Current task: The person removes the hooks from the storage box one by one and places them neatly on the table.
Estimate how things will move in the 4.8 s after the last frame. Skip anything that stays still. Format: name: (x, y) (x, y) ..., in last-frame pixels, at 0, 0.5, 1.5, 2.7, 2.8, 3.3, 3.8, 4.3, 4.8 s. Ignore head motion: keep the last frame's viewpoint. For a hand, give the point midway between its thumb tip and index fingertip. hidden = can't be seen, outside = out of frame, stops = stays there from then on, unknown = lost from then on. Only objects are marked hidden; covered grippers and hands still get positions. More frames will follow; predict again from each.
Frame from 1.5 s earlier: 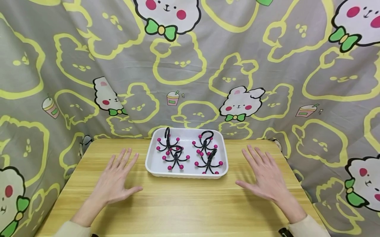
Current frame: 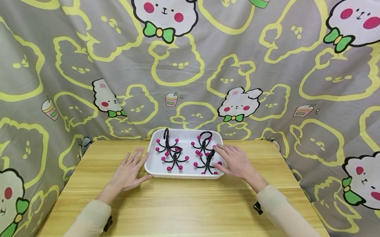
black multi-prong hook with pink balls: (208, 164) (208, 164) (207, 164) (207, 162) (207, 162) (207, 161) (202, 167) (196, 175) (185, 186)
right hand: (213, 157) (211, 154) (210, 154) (211, 152) (211, 151) (210, 149) (205, 154) (197, 162) (185, 175)

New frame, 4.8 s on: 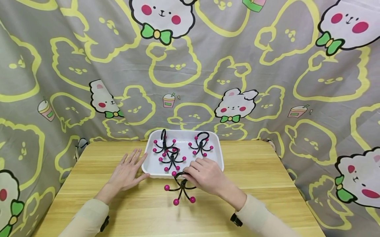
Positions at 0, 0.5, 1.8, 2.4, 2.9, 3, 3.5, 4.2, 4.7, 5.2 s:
black multi-prong hook with pink balls: (183, 185) (171, 197) (152, 206) stops
right hand: (183, 174) (169, 187) (144, 199) (143, 199) (148, 196) (150, 194) (159, 181) (171, 160) (172, 151) (171, 149)

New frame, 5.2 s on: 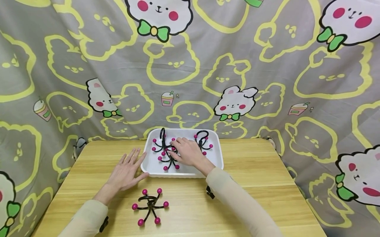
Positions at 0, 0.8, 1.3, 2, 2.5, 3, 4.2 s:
black multi-prong hook with pink balls: (172, 159) (172, 159) (173, 162) (175, 162) (178, 160) (181, 161) (188, 179)
right hand: (169, 148) (170, 150) (171, 152) (174, 150) (177, 149) (180, 148) (188, 168)

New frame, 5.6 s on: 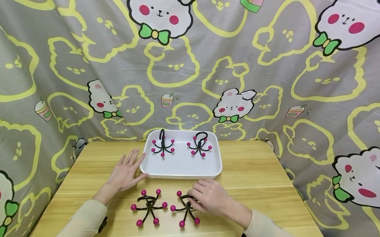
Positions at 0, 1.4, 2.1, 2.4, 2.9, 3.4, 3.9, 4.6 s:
right hand: (188, 199) (187, 197) (187, 186) (186, 178) (181, 166) (172, 156) (164, 144) (160, 137)

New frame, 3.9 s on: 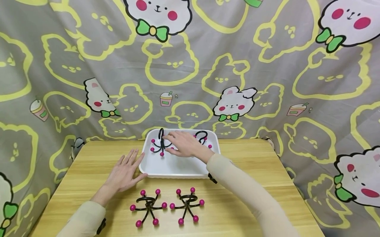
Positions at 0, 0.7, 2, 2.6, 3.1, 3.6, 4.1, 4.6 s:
black multi-prong hook with pink balls: (162, 145) (162, 145) (163, 145) (164, 145) (164, 145) (165, 146) (170, 149) (175, 149)
right hand: (163, 144) (159, 137) (161, 137) (162, 139) (163, 140) (164, 141) (168, 139) (173, 139)

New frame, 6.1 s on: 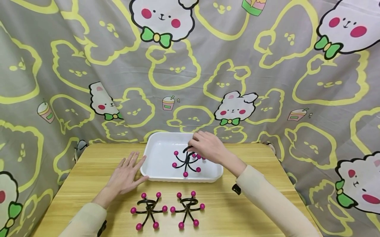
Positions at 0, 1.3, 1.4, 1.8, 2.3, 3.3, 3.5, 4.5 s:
black multi-prong hook with pink balls: (188, 160) (211, 175) (213, 177) (218, 186) (223, 196) (224, 204) stops
right hand: (189, 149) (219, 165) (221, 167) (226, 177) (230, 186) (230, 197) stops

